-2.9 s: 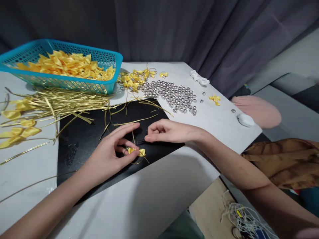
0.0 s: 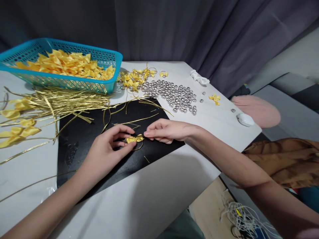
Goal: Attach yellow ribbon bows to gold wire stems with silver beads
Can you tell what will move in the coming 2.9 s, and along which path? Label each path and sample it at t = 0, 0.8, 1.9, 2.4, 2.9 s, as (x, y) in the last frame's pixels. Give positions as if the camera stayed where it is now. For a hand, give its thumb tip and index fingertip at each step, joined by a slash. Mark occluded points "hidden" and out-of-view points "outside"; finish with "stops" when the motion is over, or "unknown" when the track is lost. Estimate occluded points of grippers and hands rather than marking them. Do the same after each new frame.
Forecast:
left hand: (138, 142)/(133, 135) (139, 144)/(127, 130) (141, 146)/(138, 130) (141, 146)/(140, 134) (142, 146)/(141, 133)

